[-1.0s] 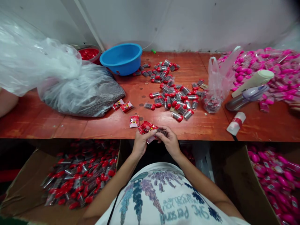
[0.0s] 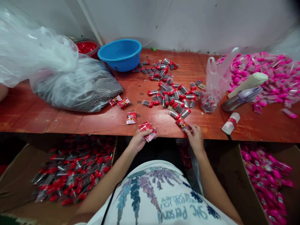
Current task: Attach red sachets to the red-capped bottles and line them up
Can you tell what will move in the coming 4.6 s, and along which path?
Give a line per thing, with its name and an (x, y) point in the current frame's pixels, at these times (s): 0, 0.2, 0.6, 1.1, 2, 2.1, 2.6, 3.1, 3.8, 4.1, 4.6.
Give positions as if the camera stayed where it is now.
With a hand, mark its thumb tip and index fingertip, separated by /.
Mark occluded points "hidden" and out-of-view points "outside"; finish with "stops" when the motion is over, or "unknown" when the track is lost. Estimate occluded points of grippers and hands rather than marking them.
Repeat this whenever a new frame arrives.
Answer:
stack of red sachets: (147, 130) (150, 129) (144, 128) (139, 126) (141, 126) (142, 126) (143, 127) (144, 127) (143, 126) (141, 124) (139, 122)
red-capped bottle: (174, 114) (174, 114) (174, 114) (164, 117) (158, 126) (159, 126) (159, 122) (161, 122) (157, 128) stops
left hand: (153, 131)/(152, 125) (156, 130)/(153, 128) (151, 127)/(148, 124) (145, 125)/(143, 123) (148, 124)/(144, 123) (150, 125)/(146, 124) (150, 126)/(148, 124) (151, 125)/(149, 124) (148, 123)/(146, 122) stops
right hand: (184, 128)/(186, 123) (164, 132)/(163, 126) (154, 128)/(150, 122) (160, 120)/(164, 117) (154, 130)/(157, 121) (153, 131)/(156, 123) (153, 126)/(157, 122) (155, 125)/(160, 120) (156, 131)/(155, 121) (153, 133)/(155, 125) (155, 132)/(154, 124)

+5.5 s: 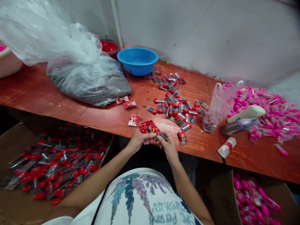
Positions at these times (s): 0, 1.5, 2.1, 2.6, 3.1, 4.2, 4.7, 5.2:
stack of red sachets: (146, 129) (146, 130) (133, 124) (136, 126) (138, 127) (142, 127) stops
red-capped bottle: (159, 133) (177, 135) stops
red-capped bottle: (152, 110) (152, 110) (151, 111) (154, 126) (159, 130) (159, 134) (159, 132) (159, 134)
left hand: (157, 135)/(155, 131) (154, 132)/(151, 128) (139, 121)/(137, 120) (140, 122)/(139, 121) (144, 123)/(142, 122) (150, 126)/(146, 123) stops
right hand: (157, 137)/(158, 134) (157, 135)/(157, 129) (151, 111)/(150, 109) (152, 129)/(150, 126) (156, 132)/(159, 123) (156, 136)/(156, 127) (157, 136)/(158, 127) (157, 137)/(158, 131)

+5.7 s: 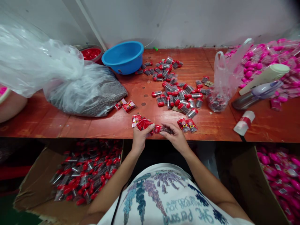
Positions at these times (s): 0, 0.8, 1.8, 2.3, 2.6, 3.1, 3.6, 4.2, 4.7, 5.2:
stack of red sachets: (144, 125) (144, 123) (149, 125) (152, 129) (151, 129) (143, 123) (139, 122) (143, 123) (142, 121) (143, 119)
red-capped bottle: (164, 129) (162, 129) (163, 129) (164, 129) (174, 125) stops
red-capped bottle: hidden hidden hidden hidden hidden hidden (164, 104) (156, 125) (154, 127) (158, 126)
left hand: (153, 125)/(149, 121) (156, 127)/(151, 122) (161, 130)/(157, 124) (163, 131)/(161, 128) (158, 130)/(155, 124) (150, 122)/(146, 120) (143, 119)/(140, 119) (147, 120)/(145, 118) (149, 119)/(145, 119) (153, 122)/(149, 118)
right hand: (161, 133)/(161, 124) (160, 134)/(159, 127) (162, 133)/(163, 125) (163, 134)/(164, 128) (175, 129)/(178, 123) (155, 121)/(149, 119) (168, 108)/(166, 104) (158, 130)/(155, 123) (158, 132)/(154, 124) (161, 130)/(158, 124)

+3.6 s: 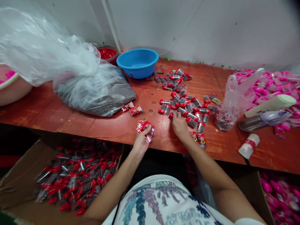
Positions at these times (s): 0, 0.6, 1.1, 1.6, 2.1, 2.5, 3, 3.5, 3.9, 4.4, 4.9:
stack of red sachets: (147, 129) (152, 131) (152, 129) (155, 128) (157, 130) (158, 131) (160, 133) (160, 134) (160, 135) (161, 137) (154, 134)
red-capped bottle: (173, 114) (166, 135) (164, 137) (167, 137) (169, 136) (170, 136) (171, 136) (171, 138) (172, 139) (189, 134) (189, 133)
left hand: (152, 127)/(149, 126) (156, 128)/(155, 126) (160, 129)/(155, 127) (165, 132)/(160, 127) (170, 137)/(166, 131) (171, 136)/(166, 133) (174, 139)/(170, 135) (172, 141)/(169, 136) (172, 142)/(169, 138) (168, 138)/(165, 134) (163, 135)/(159, 132)
right hand: (177, 118)/(174, 114) (167, 141)/(165, 133) (168, 144)/(164, 134) (171, 141)/(167, 134) (172, 141)/(170, 134) (171, 143)/(171, 131) (173, 143)/(173, 135) (175, 143)/(175, 136) (175, 144)/(173, 136) (190, 138)/(191, 133) (166, 135)/(161, 126)

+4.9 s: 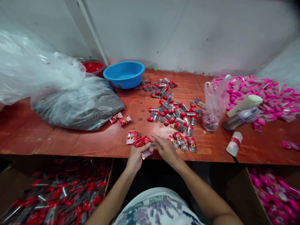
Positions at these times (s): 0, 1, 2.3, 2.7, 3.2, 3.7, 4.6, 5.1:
stack of red sachets: (143, 144) (138, 145) (137, 141) (139, 139) (139, 139) (142, 141) (147, 144) (155, 146)
red-capped bottle: hidden (156, 143) (154, 146) (156, 146) (156, 146) (159, 146) (160, 146) (170, 140)
left hand: (151, 144)/(149, 142) (142, 141)/(139, 139) (146, 140)/(142, 137) (150, 143)/(145, 138) (153, 145)/(147, 139) (154, 147)/(148, 136) (159, 149)/(156, 143) (163, 148)/(161, 143)
right hand: (156, 144)/(150, 135) (155, 144)/(157, 134) (154, 150)/(153, 139) (155, 151)/(154, 139) (157, 153)/(154, 141) (159, 152)/(158, 140) (161, 155)/(160, 142) (174, 146)/(174, 140)

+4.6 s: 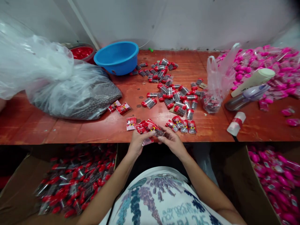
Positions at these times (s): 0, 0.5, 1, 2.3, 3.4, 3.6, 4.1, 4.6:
stack of red sachets: (143, 128) (153, 130) (145, 128) (140, 128) (140, 128) (140, 127) stops
red-capped bottle: (157, 130) (168, 124) (176, 123) stops
left hand: (156, 132)/(153, 127) (161, 131)/(159, 127) (153, 128)/(150, 125) (142, 124)/(140, 122) (145, 123)/(142, 123) (145, 123)/(141, 123) (150, 127)/(144, 124) (152, 129)/(148, 125)
right hand: (159, 138)/(158, 126) (172, 129)/(172, 124) (155, 130)/(152, 123) (154, 133)/(155, 125) (153, 133)/(153, 125) (153, 134)/(151, 126) (154, 135)/(152, 125) (154, 134)/(155, 125)

